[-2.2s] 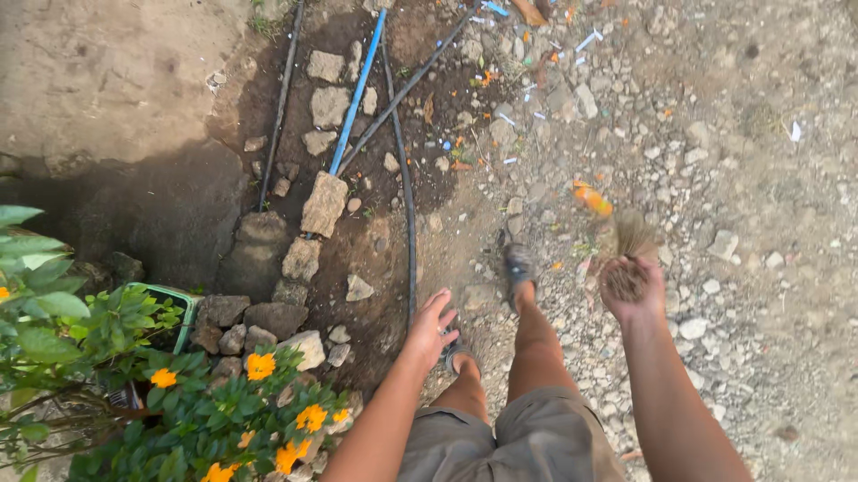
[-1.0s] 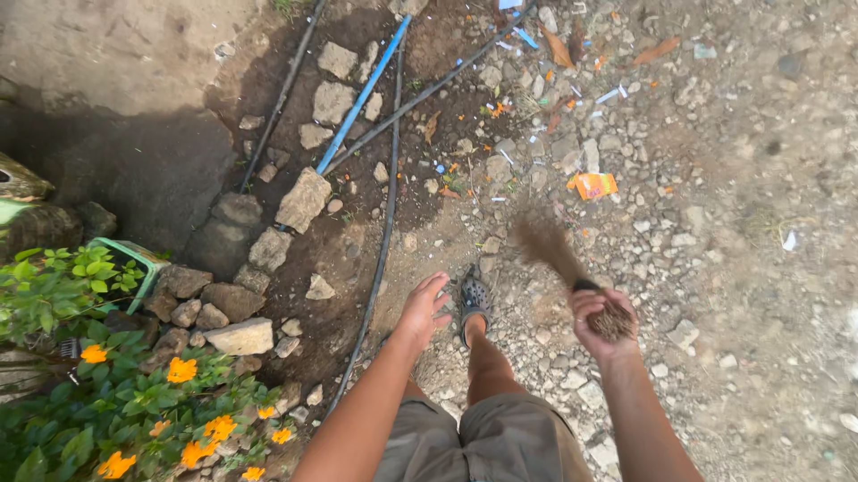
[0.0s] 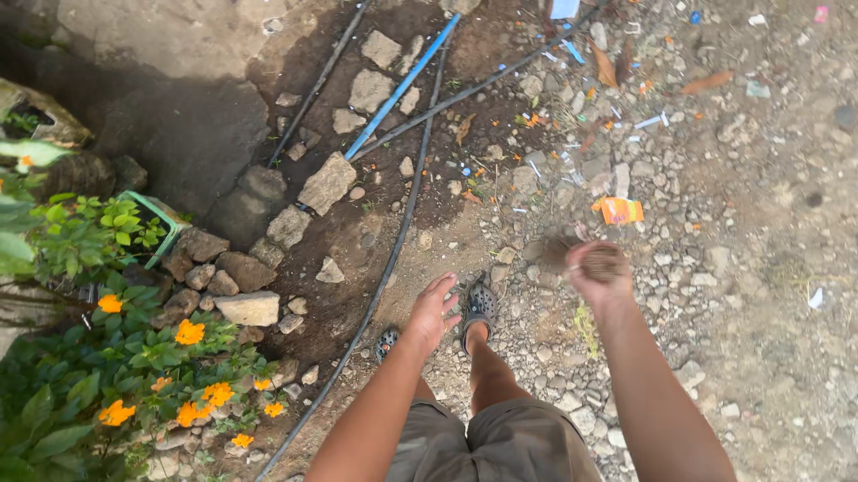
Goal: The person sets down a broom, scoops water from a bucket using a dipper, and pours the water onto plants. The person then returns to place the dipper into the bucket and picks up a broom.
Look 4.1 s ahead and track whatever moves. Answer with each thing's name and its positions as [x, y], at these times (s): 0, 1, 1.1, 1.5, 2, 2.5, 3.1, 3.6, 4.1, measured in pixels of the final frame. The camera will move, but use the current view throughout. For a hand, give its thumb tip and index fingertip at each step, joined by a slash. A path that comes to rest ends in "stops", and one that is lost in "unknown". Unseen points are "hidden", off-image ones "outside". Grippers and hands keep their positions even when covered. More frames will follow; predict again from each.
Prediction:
brown stick broom: [576, 257] [522, 242] [503, 249] [478, 205] [391, 162] [401, 138] [443, 153] [549, 100] [603, 70]
left hand: [450, 279]/[452, 273] [417, 265]/[416, 263] [411, 260]/[412, 255] [371, 229]/[380, 228] [317, 193]/[328, 195] [307, 165]/[319, 171] [340, 161]/[349, 171] [381, 153]/[388, 158] [413, 131]/[416, 140]
right hand: [597, 250]/[596, 251] [531, 286]/[532, 294] [527, 273]/[530, 278] [459, 269]/[460, 275] [385, 203]/[386, 213] [394, 185]/[397, 194] [443, 205]/[445, 219] [525, 165]/[526, 176] [602, 98]/[601, 102]

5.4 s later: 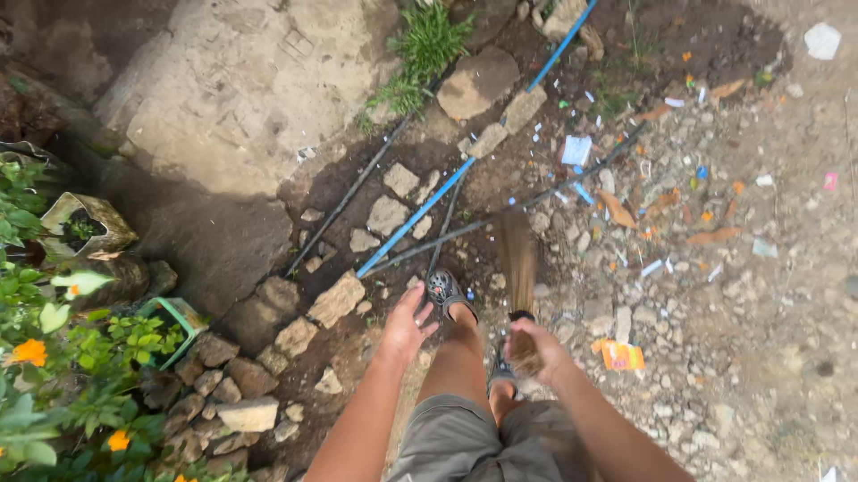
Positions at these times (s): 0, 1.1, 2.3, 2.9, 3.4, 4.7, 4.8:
brown stick broom: [520, 284] [508, 182] [549, 149] [573, 21] outside outside outside
left hand: [417, 288]/[423, 283] [341, 163]/[351, 170] [406, 20]/[410, 37] outside outside outside outside
right hand: [519, 324]/[520, 327] [458, 149]/[465, 147] [554, 11]/[556, 35] outside outside outside outside

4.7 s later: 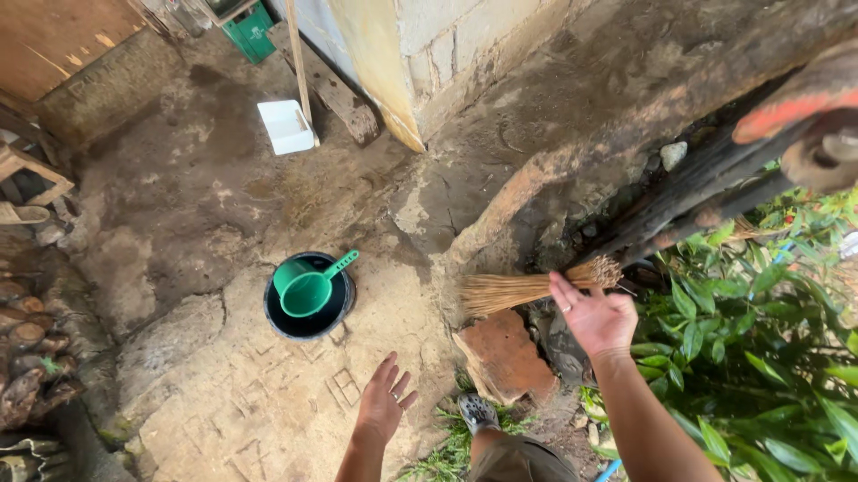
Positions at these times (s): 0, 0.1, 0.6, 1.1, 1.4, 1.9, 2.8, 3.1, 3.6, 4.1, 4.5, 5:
brown stick broom: [536, 285] [539, 284] [518, 288] [523, 290] [520, 289] [522, 298] stops
left hand: [389, 357]/[390, 356] [393, 350]/[394, 351] [377, 351]/[382, 348] [370, 345]/[375, 340] [368, 337]/[373, 331] [323, 340]/[333, 333] [250, 384]/[268, 378] [274, 367]/[286, 367] [296, 367]/[309, 369] [310, 370]/[323, 373] [318, 380]/[331, 382] [301, 408]/[314, 416]
right hand: [608, 293]/[585, 272] [576, 286]/[576, 277] [562, 265]/[557, 268] [568, 261]/[598, 278] [557, 275]/[598, 288] [527, 313]/[545, 309] [349, 296]/[360, 265] [357, 273]/[352, 247] [340, 285]/[341, 275] [341, 298]/[341, 292] [328, 303]/[332, 295] [319, 281]/[342, 285]

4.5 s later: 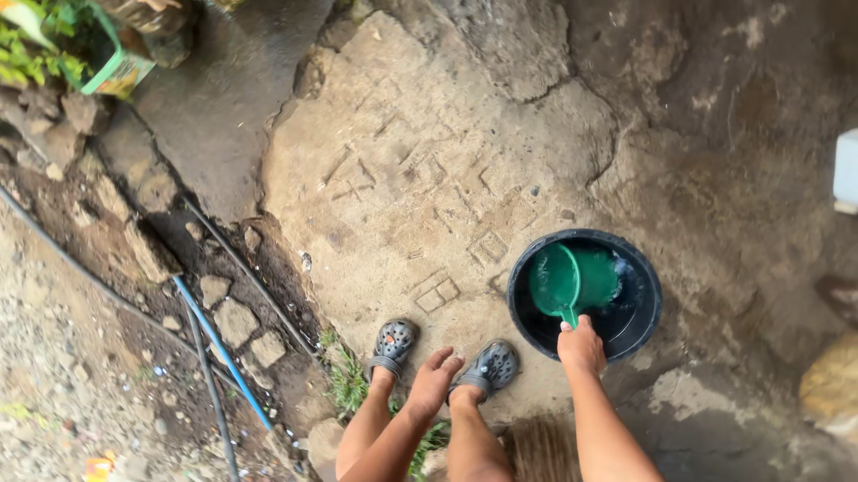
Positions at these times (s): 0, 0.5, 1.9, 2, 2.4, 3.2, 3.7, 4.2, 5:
green plastic dipper: [571, 280] [600, 321] outside outside outside outside outside outside outside
left hand: [460, 359]/[454, 349] [423, 363]/[411, 349] outside outside outside outside outside outside outside
right hand: [567, 325]/[579, 325] [620, 362]/[607, 394] outside outside outside outside outside outside outside

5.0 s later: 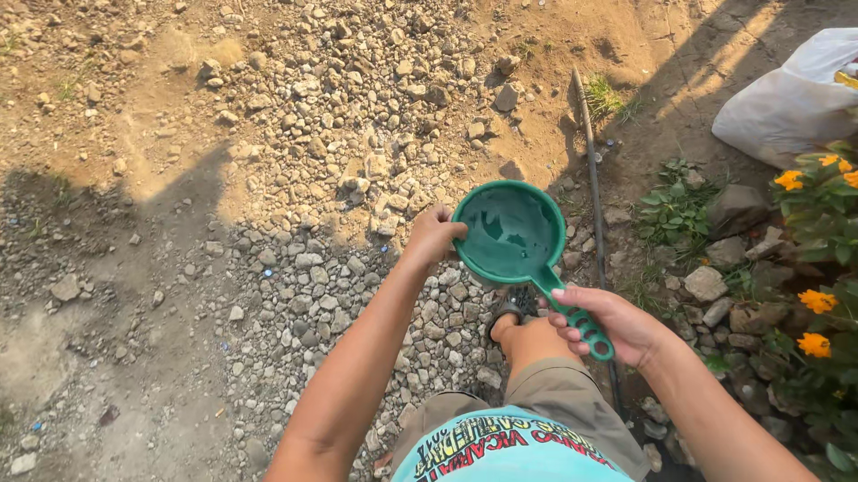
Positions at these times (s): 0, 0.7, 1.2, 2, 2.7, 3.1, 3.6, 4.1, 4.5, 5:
green plastic dipper: [509, 237] outside outside outside outside outside outside outside outside outside
left hand: [464, 230]/[453, 225] outside/[507, 13] outside outside outside outside outside outside outside outside
right hand: [558, 292]/[551, 306] [569, 32]/[579, 43] outside outside outside outside outside outside outside outside

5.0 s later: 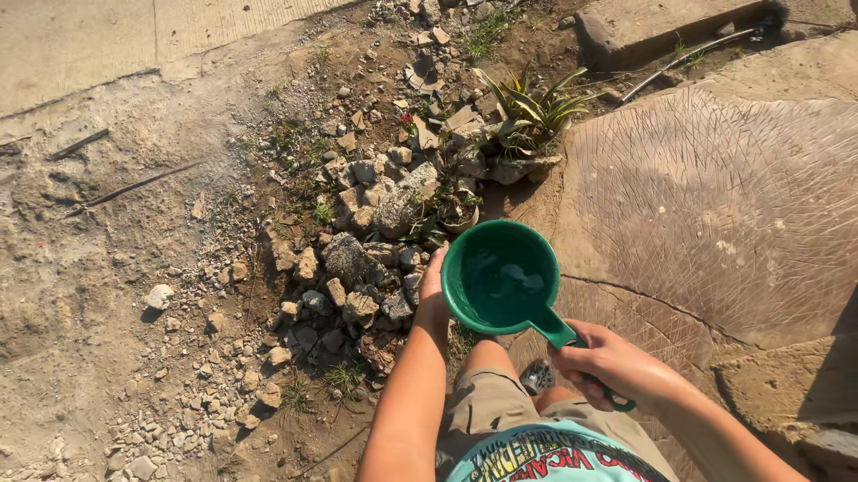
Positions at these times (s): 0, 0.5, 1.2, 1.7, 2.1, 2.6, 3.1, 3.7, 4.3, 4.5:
green plastic dipper: [501, 280] [483, 97] outside outside outside [410, 4] outside outside outside outside
left hand: [441, 254]/[452, 253] [430, 157]/[439, 153] [424, 80]/[428, 72] [403, 85]/[404, 77] [391, 90]/[394, 83] [386, 103]/[389, 97] [404, 86]/[409, 80] [437, 62]/[443, 58] [398, 52]/[403, 46] [392, 45]/[397, 37]
right hand: [555, 355]/[564, 361] [540, 142]/[546, 152] [516, 25]/[526, 36] [495, 13]/[503, 22] [474, 21]/[486, 32] [464, 32]/[471, 46] [465, 22]/[477, 33] outside/[510, 9] outside outside

